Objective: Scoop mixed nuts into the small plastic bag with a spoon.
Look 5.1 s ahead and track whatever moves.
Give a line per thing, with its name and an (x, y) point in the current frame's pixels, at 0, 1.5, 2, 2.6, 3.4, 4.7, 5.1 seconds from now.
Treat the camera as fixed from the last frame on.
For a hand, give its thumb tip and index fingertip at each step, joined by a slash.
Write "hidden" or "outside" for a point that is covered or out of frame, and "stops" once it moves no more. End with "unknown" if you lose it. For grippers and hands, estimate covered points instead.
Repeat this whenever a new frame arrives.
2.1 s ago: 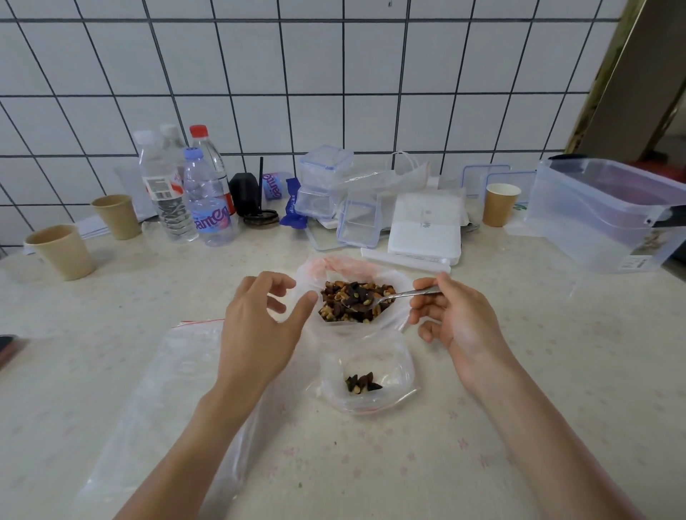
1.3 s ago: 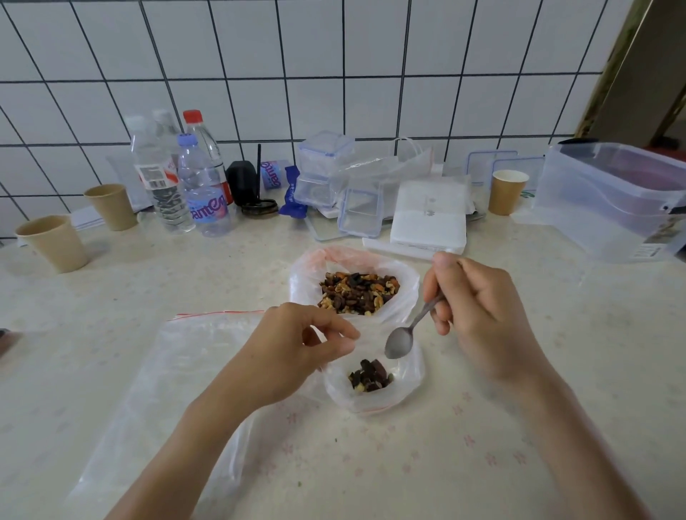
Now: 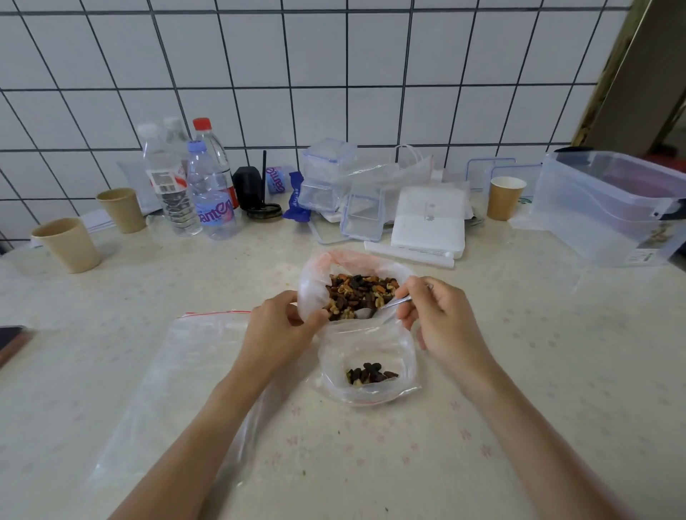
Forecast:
metal spoon: (388, 306) (389, 285) (400, 320) (396, 295) (383, 297) (399, 282) (397, 330)
left hand: (324, 308)/(313, 310) (331, 300)/(312, 318) (347, 337)/(344, 339) (342, 323)/(336, 328) (316, 261)/(325, 266) (310, 282)/(305, 275) (340, 347)/(325, 364)
right hand: (414, 277)/(399, 302) (436, 267)/(413, 282) (431, 256)/(416, 294) (444, 248)/(421, 277) (405, 280)/(390, 290) (446, 258)/(422, 276) (423, 268)/(411, 304)

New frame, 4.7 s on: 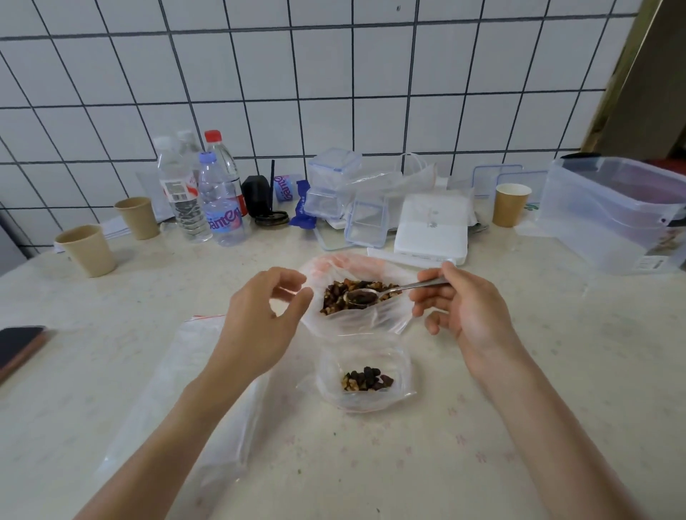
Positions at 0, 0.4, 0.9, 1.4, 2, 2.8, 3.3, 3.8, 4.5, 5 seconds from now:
metal spoon: (397, 288) (392, 335) (365, 356) (399, 307) (384, 306) (379, 305) (381, 290) (404, 305) (396, 334) (395, 291)
small clear zip bag: (364, 374) (364, 374) (360, 379) (358, 365) (359, 368) (359, 368) (359, 368) (359, 368) (348, 361) (348, 363)
left hand: (309, 287)/(305, 280) (337, 350)/(322, 367) (319, 342)/(316, 353) (321, 312)/(308, 332) (325, 269)/(320, 277) (314, 264)/(331, 263) (314, 268)/(315, 256) (342, 306)/(342, 312) (328, 329)/(328, 332) (309, 275)/(282, 283)
right hand: (443, 265)/(418, 282) (419, 274)/(406, 310) (370, 310)/(367, 347) (447, 250)/(428, 285) (414, 279)/(400, 302) (403, 293)/(385, 299) (423, 281)/(402, 289) (445, 259)/(425, 285) (414, 279)/(409, 314) (439, 265)/(414, 285)

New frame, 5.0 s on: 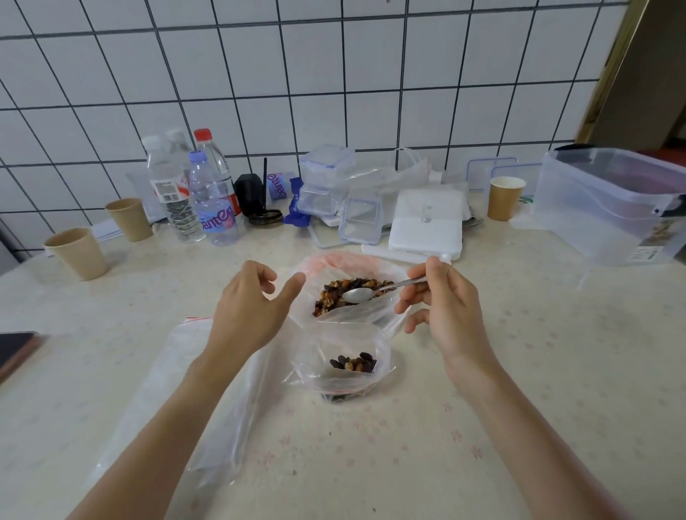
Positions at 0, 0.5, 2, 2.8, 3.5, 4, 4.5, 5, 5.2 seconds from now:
metal spoon: (388, 287) (371, 303) (389, 301) (391, 318) (386, 305) (374, 308) (375, 305) (380, 287) (387, 283)
left hand: (302, 273)/(275, 281) (303, 278)/(308, 299) (300, 295)/(302, 306) (308, 338)/(304, 340) (312, 295)/(298, 320) (317, 307)/(319, 302) (311, 297)/(319, 297) (304, 286)/(299, 275) (292, 286)/(286, 275)
right hand: (432, 260)/(408, 281) (394, 279)/(377, 296) (433, 255)/(410, 283) (425, 258)/(409, 299) (410, 271)/(397, 299) (395, 284)/(380, 304) (405, 289)/(383, 302) (421, 274)/(396, 286) (434, 259)/(405, 278)

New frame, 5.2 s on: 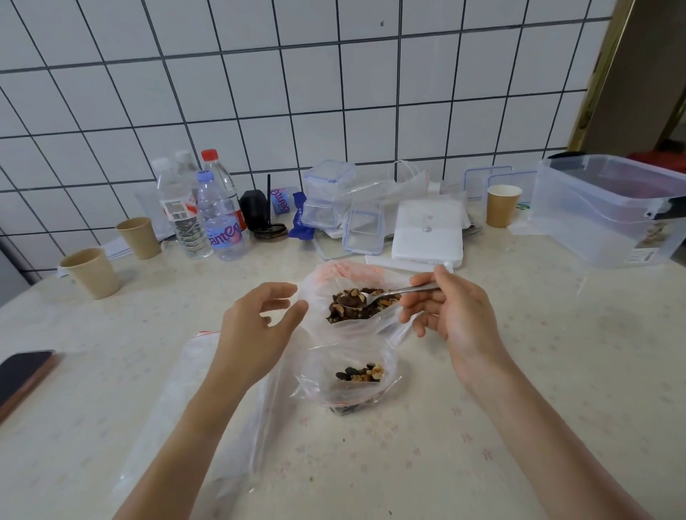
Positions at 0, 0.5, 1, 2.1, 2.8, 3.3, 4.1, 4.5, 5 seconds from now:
metal spoon: (392, 293) (394, 335) (396, 325) (387, 301) (379, 305) (384, 298) (388, 315) (370, 331) (374, 313)
left hand: (302, 299)/(295, 288) (323, 345)/(324, 354) (319, 343)/(317, 343) (324, 278)/(339, 276) (325, 273)/(338, 263) (321, 271)/(333, 261) (320, 329)/(322, 335) (322, 338)/(321, 340) (319, 329)/(318, 336)
right hand: (437, 268)/(410, 288) (412, 275)/(405, 316) (436, 268)/(417, 307) (410, 286)/(400, 299) (402, 296)/(386, 300) (417, 292)/(396, 297) (426, 269)/(404, 296) (399, 285)/(384, 317) (415, 271)/(395, 300)

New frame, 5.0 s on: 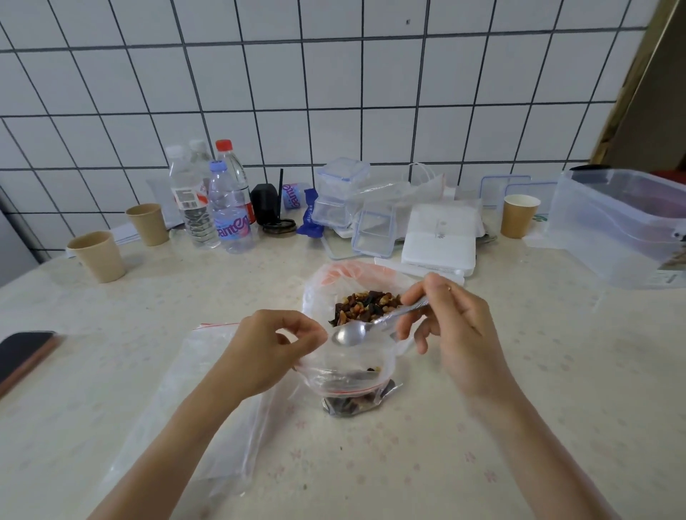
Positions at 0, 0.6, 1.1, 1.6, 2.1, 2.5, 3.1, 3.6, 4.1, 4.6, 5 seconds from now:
metal spoon: (383, 318) (398, 307) (389, 318) (382, 317) (381, 314) (388, 310) (398, 300) (394, 343) (405, 345) (389, 282) (382, 294)
left hand: (324, 330)/(323, 337) (327, 297)/(315, 316) (318, 309)/(321, 304) (318, 298)/(327, 308) (313, 290)/(333, 298) (308, 288)/(329, 295) (305, 288)/(288, 278) (320, 348)/(315, 362) (323, 324)/(309, 331) (336, 262)/(326, 263) (332, 274)/(336, 274)
right hand: (429, 278)/(405, 307) (440, 281)/(415, 300) (419, 294)/(403, 314) (408, 307)/(392, 316) (407, 308)/(387, 315) (420, 302)/(398, 311) (434, 292)/(411, 302) (445, 317)/(418, 337) (457, 325)/(427, 342) (422, 262)/(405, 279) (402, 273)/(395, 295)

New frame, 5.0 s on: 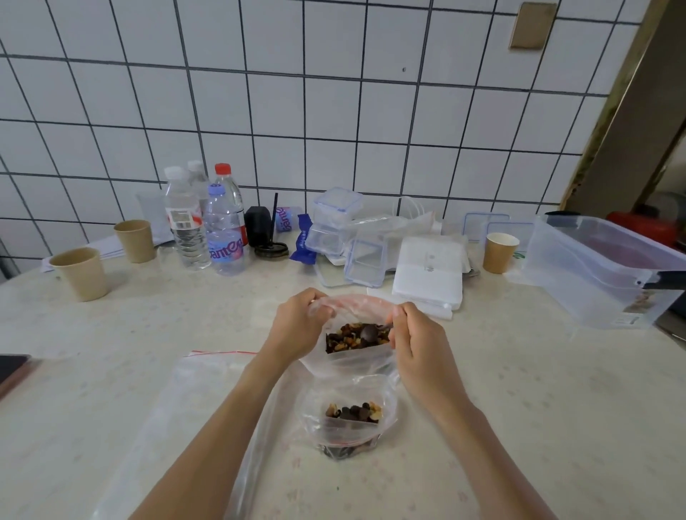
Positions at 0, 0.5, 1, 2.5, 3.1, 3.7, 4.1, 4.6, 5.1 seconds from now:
metal spoon: (378, 330) (375, 333) (371, 335) (384, 396) (400, 365) (384, 349) (378, 351) (387, 343) (402, 325)
pinkish plastic bag of mixed nuts: (353, 336) (352, 335) (355, 333) (360, 349) (360, 349) (353, 338) stops
left hand: (327, 305)/(331, 306) (333, 307)/(342, 305) (332, 306)/(344, 301) (317, 386)/(311, 404) (313, 377)/(303, 396) (320, 325)/(313, 334) (321, 319)/(318, 314) (319, 319)/(319, 315) (309, 322)/(295, 311)
right hand: (399, 311)/(391, 331) (403, 316)/(386, 328) (397, 322)/(378, 333) (434, 376)/(405, 392) (458, 348)/(426, 361) (405, 326)/(389, 346) (410, 335)/(389, 346) (424, 330)/(401, 341) (448, 314)/(423, 324)

